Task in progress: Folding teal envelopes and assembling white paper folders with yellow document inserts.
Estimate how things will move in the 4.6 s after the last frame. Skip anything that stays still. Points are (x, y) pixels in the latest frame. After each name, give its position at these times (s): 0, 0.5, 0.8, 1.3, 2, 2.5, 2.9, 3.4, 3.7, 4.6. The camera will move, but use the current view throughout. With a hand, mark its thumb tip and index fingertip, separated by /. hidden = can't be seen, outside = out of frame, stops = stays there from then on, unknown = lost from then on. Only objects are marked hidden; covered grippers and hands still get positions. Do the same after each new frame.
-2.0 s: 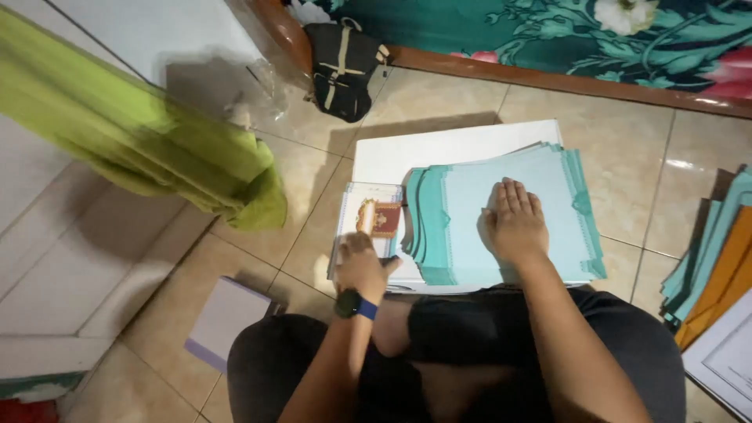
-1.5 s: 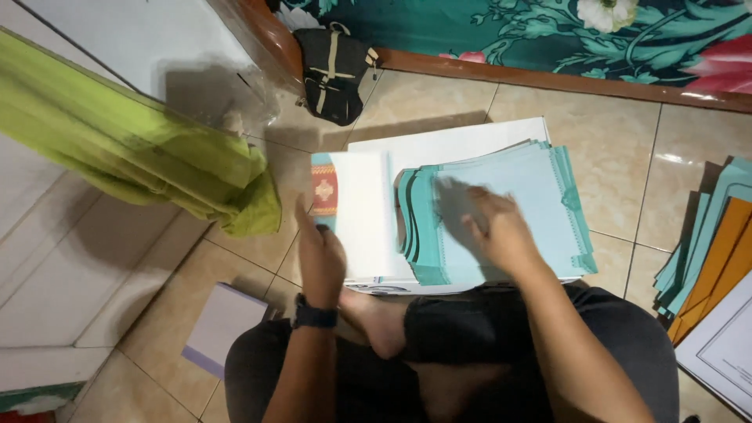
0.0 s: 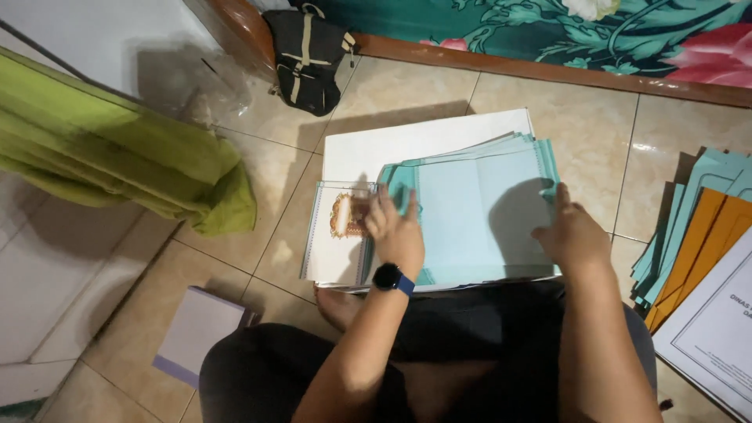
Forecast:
white and teal folding card: (338, 234) (338, 234) (338, 234) (338, 234) (337, 235) (342, 232) (350, 243) (383, 229) (412, 195) (480, 220)
left hand: (413, 221)/(412, 191) (462, 220)/(451, 186) (464, 213)/(448, 183) (373, 244)/(333, 224) (366, 247)/(330, 228) (327, 237)/(332, 230) (343, 242)/(343, 240) (376, 215)/(346, 211) (370, 202)/(362, 188) (412, 215)/(397, 182)
right hand: (537, 234)/(564, 188) (476, 197)/(482, 170) (473, 213)/(484, 187) (463, 217)/(473, 192) (464, 218)/(473, 194) (464, 220)/(474, 195) (464, 220)/(475, 195) (424, 248)/(424, 210) (435, 239)/(458, 209) (546, 225)/(559, 192)

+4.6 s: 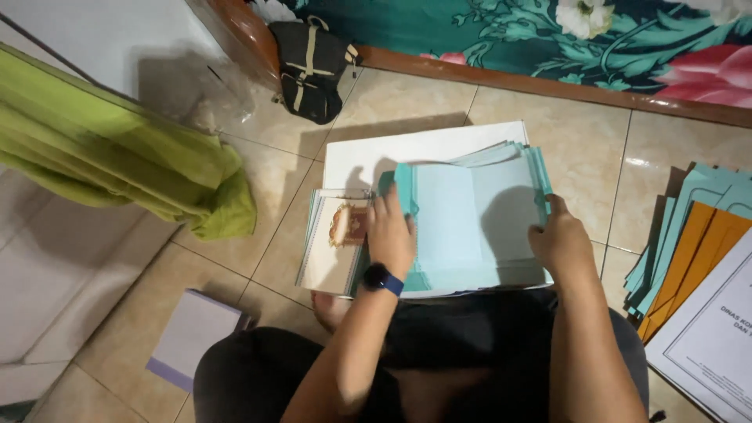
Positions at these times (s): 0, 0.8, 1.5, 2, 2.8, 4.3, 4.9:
white and teal folding card: (333, 242) (333, 242) (333, 242) (332, 240) (424, 151) (468, 223) (468, 223)
left hand: (407, 220)/(393, 188) (432, 239)/(419, 204) (365, 273)/(388, 249) (353, 283)/(360, 269) (353, 200)/(348, 193) (447, 246)/(431, 208) (379, 228)/(356, 208)
right hand: (536, 232)/(550, 200) (451, 222)/(459, 193) (451, 230)/(464, 203) (449, 234)/(462, 207) (449, 225)/(444, 207) (446, 203)/(459, 178) (456, 233)/(469, 207)

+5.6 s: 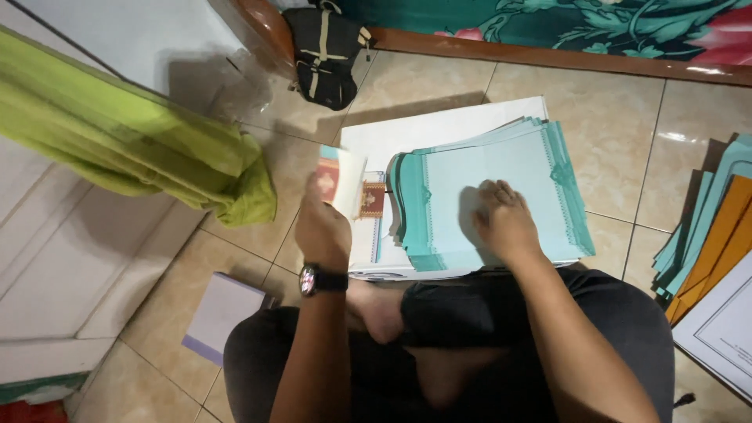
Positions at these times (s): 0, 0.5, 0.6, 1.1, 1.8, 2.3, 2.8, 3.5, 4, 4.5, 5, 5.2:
white and teal folding card: (340, 188) (429, 153) (443, 155) (490, 203) (500, 204) (500, 204) (500, 204) (500, 204) (500, 204) (500, 204) hidden hidden
white and teal folding card: (367, 221) (367, 221) (367, 221) (367, 221) (367, 221) (367, 221) (367, 221) (355, 213) (414, 206) (454, 197) (490, 194) (487, 209)
left hand: (323, 202)/(316, 173) (396, 173)/(395, 159) (428, 175)/(437, 182) (429, 198)/(409, 178) (453, 208)/(436, 182) (454, 215)/(434, 184) (430, 206)/(425, 176) (353, 218)/(360, 218) (402, 188)/(373, 177) (429, 183)/(429, 193) (414, 182)/(412, 183) (426, 200)/(402, 167)
right hand: (472, 216)/(480, 194) (468, 207)/(514, 157) (453, 228)/(468, 180) (555, 208)/(575, 189) (511, 229)/(527, 192) (471, 210)/(482, 182) (474, 219)/(487, 194) (466, 216)/(484, 189) (444, 234)/(444, 192) (476, 220)/(506, 179) (559, 201)/(573, 184) (554, 209)/(573, 189)

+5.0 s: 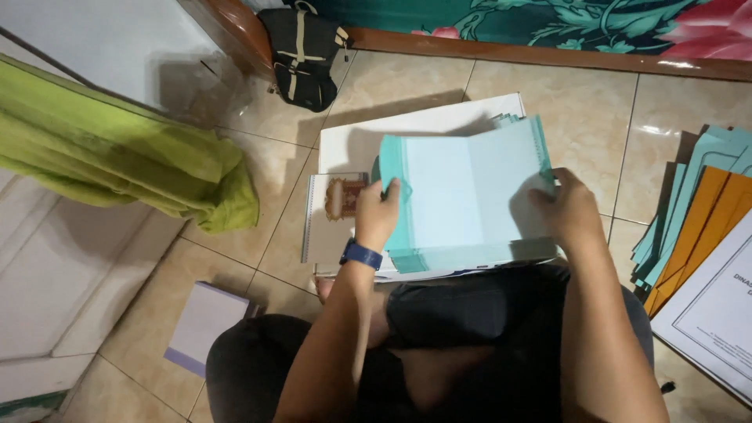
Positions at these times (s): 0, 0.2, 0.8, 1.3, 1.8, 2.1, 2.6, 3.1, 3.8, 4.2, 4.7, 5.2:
white and teal folding card: (468, 190) (466, 206) (474, 205) (474, 205) (474, 205) (474, 205) (474, 205) (474, 205) (474, 205) (474, 205) hidden hidden
white and teal folding card: (331, 219) (331, 219) (331, 219) (331, 219) (331, 219) (331, 219) (331, 219) (338, 234) (368, 163) (451, 183) (452, 212) (482, 208)
left hand: (393, 181)/(392, 181) (406, 198)/(381, 166) (452, 219)/(432, 191) (451, 221)/(426, 189) (411, 246)/(408, 227) (372, 238)/(324, 213) (374, 251)/(335, 227) (361, 301)/(338, 253) (354, 226)/(343, 226) (409, 215)/(407, 204) (403, 221)/(379, 196) (432, 224)/(422, 205)
right hand: (533, 195)/(545, 178) (530, 203)/(546, 183) (512, 210)/(529, 172) (451, 205)/(460, 175) (454, 216)/(466, 191) (457, 209)/(468, 186) (457, 211)/(470, 188) (457, 213)/(469, 189) (446, 218)/(446, 194) (493, 203)/(485, 178) (499, 220)/(513, 187) (488, 237)/(484, 202)

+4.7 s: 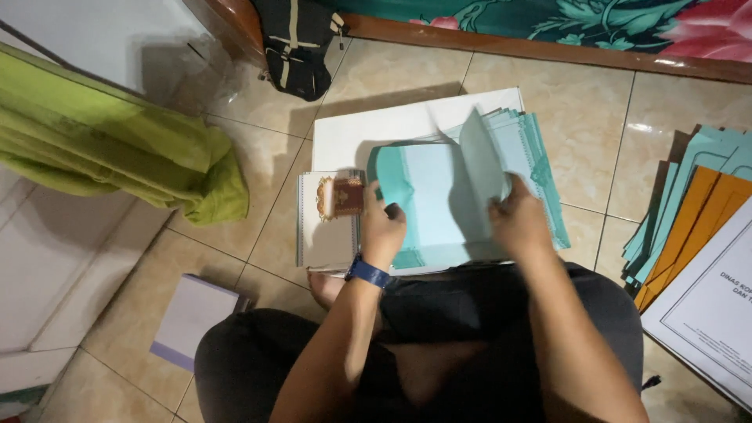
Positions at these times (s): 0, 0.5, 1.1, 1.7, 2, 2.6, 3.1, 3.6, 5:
white and teal folding card: (444, 200) (474, 196) (474, 196) (474, 196) (474, 196) (474, 196) (474, 196) (474, 196) hidden
white and teal folding card: (329, 219) (329, 219) (329, 219) (329, 219) (333, 216) (331, 219) (318, 188) (421, 174) (479, 195)
left hand: (395, 208)/(371, 183) (424, 212)/(414, 192) (432, 214)/(411, 187) (366, 239)/(318, 216) (360, 242)/(321, 221) (341, 241)/(334, 235) (294, 219)/(267, 177) (408, 186)/(396, 172) (434, 218)/(426, 187)
right hand: (490, 208)/(505, 175) (479, 225)/(476, 190) (449, 214)/(467, 186) (447, 212)/(463, 185) (446, 209)/(464, 184) (448, 210)/(466, 184) (411, 233)/(407, 199) (444, 201)/(456, 180) (445, 172)/(453, 145)

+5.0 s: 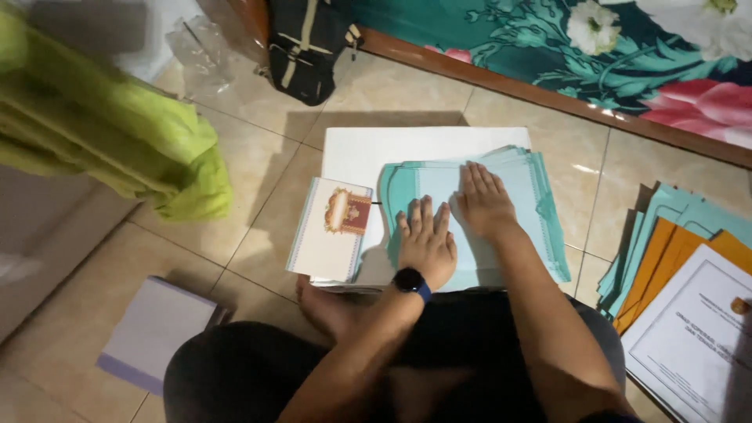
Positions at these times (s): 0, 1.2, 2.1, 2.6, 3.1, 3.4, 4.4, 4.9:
white and teal folding card: (331, 229) (335, 224) (398, 206) (447, 190) (469, 224) stops
left hand: (449, 236)/(443, 205) (363, 248)/(334, 223) (372, 231)/(351, 183) (454, 204)/(454, 198) (422, 220)/(428, 187) (448, 229)/(431, 197) (365, 243)/(334, 214) (333, 215)/(331, 217)
right hand: (459, 193)/(467, 169) (460, 234)/(470, 208) (462, 228)/(461, 208) (460, 232)/(486, 194) (521, 237)/(546, 214) (480, 238)/(488, 211) (456, 234)/(468, 210) (457, 235)/(469, 209)

